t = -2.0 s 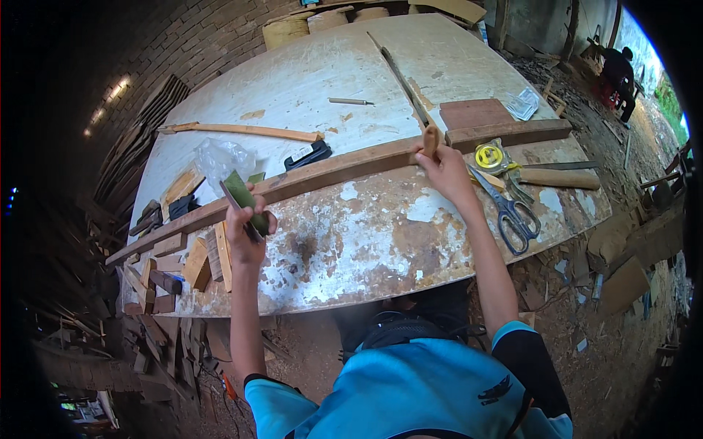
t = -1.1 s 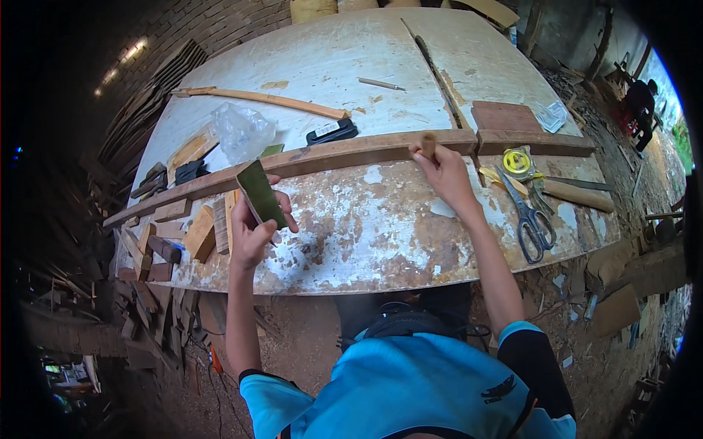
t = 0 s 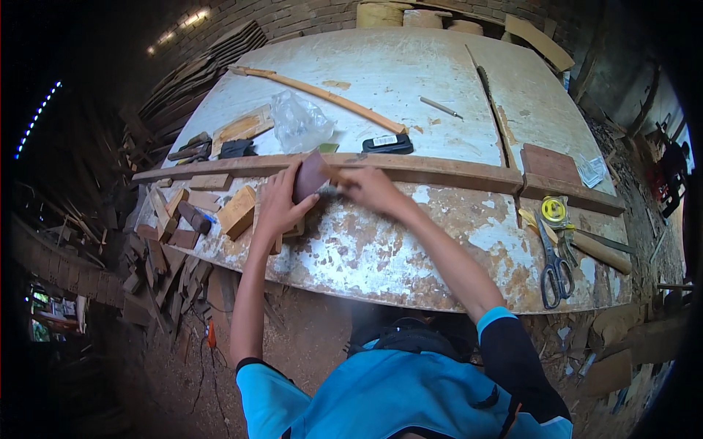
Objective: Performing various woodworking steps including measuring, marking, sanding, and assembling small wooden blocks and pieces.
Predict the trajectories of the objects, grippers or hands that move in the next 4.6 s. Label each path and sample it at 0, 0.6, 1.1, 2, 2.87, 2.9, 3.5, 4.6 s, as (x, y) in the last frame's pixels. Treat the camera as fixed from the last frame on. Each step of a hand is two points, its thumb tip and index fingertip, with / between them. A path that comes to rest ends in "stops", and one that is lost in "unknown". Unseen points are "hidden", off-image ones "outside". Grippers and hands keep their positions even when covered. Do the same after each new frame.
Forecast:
orange-handled paintbrush: (335, 178) (297, 298) (495, 192) (322, 304) (284, 305) (293, 294) (302, 271) (556, 370)
maroon sandpaper with green back: (311, 176) (295, 166) (295, 174) (300, 172) (307, 178) (308, 177) (306, 174) (378, 216)
left hand: (313, 198)/(296, 159) (304, 185)/(284, 156) (305, 192)/(283, 159) (306, 193)/(290, 161) (309, 199)/(293, 168) (308, 198)/(292, 168) (311, 195)/(295, 166) (532, 257)/(553, 254)
right hand: (342, 191)/(334, 185) (320, 294)/(297, 290) (481, 200)/(477, 186) (325, 310)/(312, 293) (287, 320)/(278, 309) (293, 305)/(284, 294) (316, 292)/(302, 276) (551, 364)/(560, 357)

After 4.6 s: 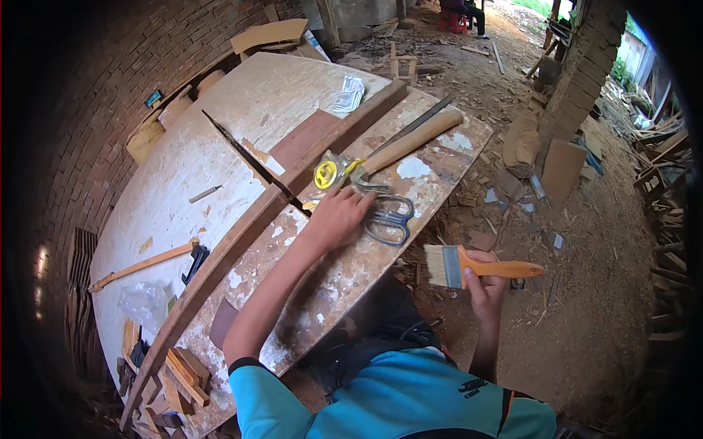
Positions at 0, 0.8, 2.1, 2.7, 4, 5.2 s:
orange-handled paintbrush: (478, 268) (444, 245) (396, 243) (319, 228) (323, 241) (355, 224)
gray-handled scissors: (377, 217) (295, 284) stops
small pale wood piece: (312, 205) (312, 205) (298, 232) (291, 234) (258, 253) (256, 277)
thin pale wood strip: hidden (331, 222) (331, 222) (331, 222) (331, 222) (336, 242)
left hand: (355, 221)/(370, 198) (283, 292)/(291, 268) (303, 225)/(304, 215) (261, 213)/(299, 197) (238, 212)/(252, 213) (320, 258)/(320, 244)
right hand: (466, 270)/(469, 255) (427, 249)/(426, 235) (377, 258)/(374, 242) (324, 241)/(326, 235) (301, 238)/(308, 234) (328, 240)/(336, 230)

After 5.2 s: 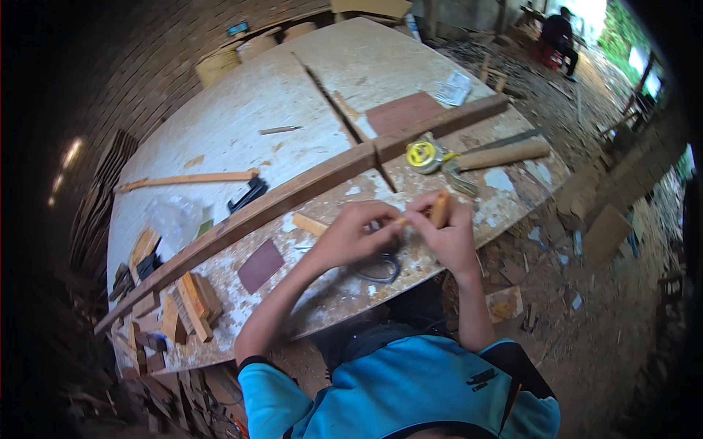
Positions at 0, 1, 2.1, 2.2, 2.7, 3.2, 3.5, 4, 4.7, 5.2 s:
orange-handled paintbrush: (439, 211) (462, 274) (523, 191) (560, 191) (509, 215) (508, 229) (510, 239) (507, 237) (433, 149) (450, 130)
wooden-handled claw hammer: (492, 157) (491, 145) (232, 204) (227, 208) (247, 214) stops
yellow tape measure: (423, 155) (398, 157) (323, 206) (328, 205) stops
steel ruler: (500, 143) (500, 143) (500, 143) (500, 143) (500, 143) (500, 143) (502, 139) (489, 143) (359, 119) (354, 115)
thin pale wood strip: (400, 222) hidden (354, 227) stops
left hand: (392, 232)/(394, 218) (457, 171)/(443, 157) (265, 206)/(269, 206) (264, 207)/(266, 208) (271, 216)/(278, 226) (457, 165)/(454, 159) (469, 155)/(468, 150) (454, 154)/(450, 152) (324, 154)/(316, 149) (321, 155)/(315, 153)
right hand: (408, 217)/(418, 210) (441, 272)/(436, 255) (506, 204)/(508, 200) (534, 194)/(537, 187) (496, 221)/(495, 205) (492, 232)/(495, 215) (491, 239)/(494, 223) (490, 236)/(492, 220) (430, 154)/(428, 153) (438, 137)/(444, 142)

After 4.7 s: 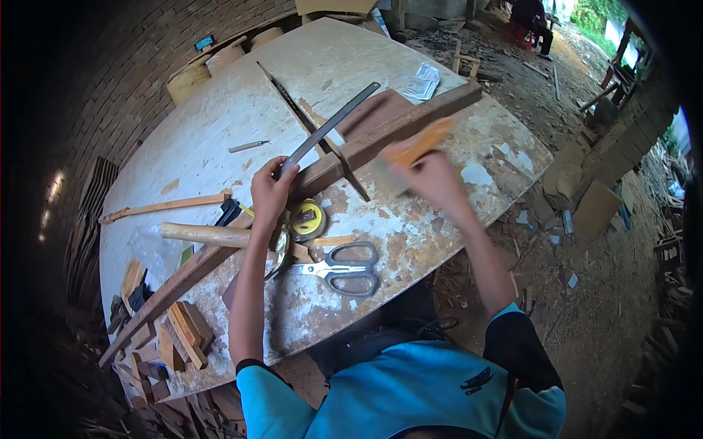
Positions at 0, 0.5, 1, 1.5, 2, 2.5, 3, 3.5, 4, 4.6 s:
orange-handled paintbrush: (409, 151) (425, 128) (475, 108) (524, 103) (518, 86) (546, 99) (514, 120) (495, 177) (521, 159) (494, 189)
steel ruler: (327, 128) (321, 125) (334, 116) (343, 106) (346, 116) (352, 115) (349, 127) (339, 137) (340, 137) (329, 139)
left hand: (297, 166)/(290, 161) (295, 167)/(290, 166) (300, 167)/(294, 166) (299, 168)/(291, 160) (296, 175)/(291, 170) (296, 174)/(290, 170) (298, 179)/(291, 171) (305, 178)/(291, 173) stops
right hand: (406, 158)/(404, 155) (415, 136)/(423, 141) (453, 114)/(461, 118) (497, 102)/(501, 109) (502, 89)/(508, 95) (524, 103)/(529, 102) (501, 133)/(501, 130) (485, 190)/(480, 177) (511, 167)/(511, 163) (481, 201)/(483, 193)

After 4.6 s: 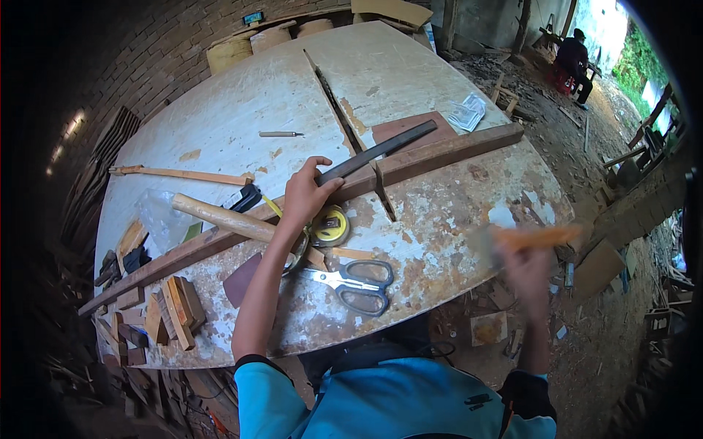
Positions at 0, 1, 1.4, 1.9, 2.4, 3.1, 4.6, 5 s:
orange-handled paintbrush: (522, 238) (546, 179) (559, 154) (521, 172) stops
steel ruler: (377, 151) (399, 165) (416, 181) (461, 161) (357, 180) (327, 185) (314, 179) (350, 168)
left hand: (338, 182)/(326, 164) (326, 165)/(328, 168) (351, 182)/(348, 186) (396, 217)/(398, 209) (354, 227)/(365, 218) (353, 233)/(359, 224) (341, 225)/(353, 211) (356, 222)/(367, 214)
right hand: (505, 245)/(507, 237) (538, 179)/(534, 177) (540, 147)/(541, 151) (472, 181)/(466, 171) (378, 226)/(372, 235) (358, 241)/(358, 244) (352, 230)/(352, 220) (394, 208)/(396, 204)

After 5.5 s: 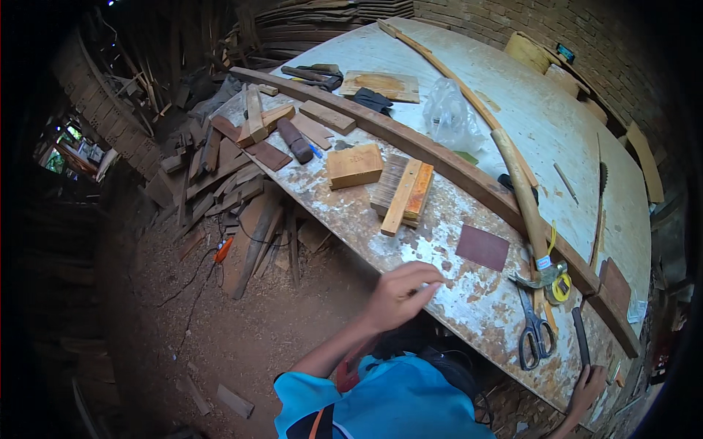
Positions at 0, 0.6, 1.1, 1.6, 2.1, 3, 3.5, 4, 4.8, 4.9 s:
gray-handled scissors: (533, 326) (530, 329) (533, 326) (553, 358) (567, 361) stops
flat brown wooden board: (327, 117) (308, 115) (311, 108) (314, 107) (499, 328) (485, 316) stops
left hand: (437, 285)/(442, 278) (344, 130)/(329, 111) (342, 116)/(329, 110) (286, 125)/(287, 130) (474, 327)/(457, 305) (435, 113)/(436, 108) (440, 112)/(438, 110) (448, 113)/(444, 110) (444, 112)/(441, 106) (432, 109)/(431, 105)
right hand: (587, 371)/(590, 372) (523, 348)/(543, 329) (528, 344)/(541, 325) (556, 383)/(561, 374) (570, 367)/(578, 356) (547, 239)/(516, 224) (541, 236)/(516, 230) (539, 237)/(515, 232) stops

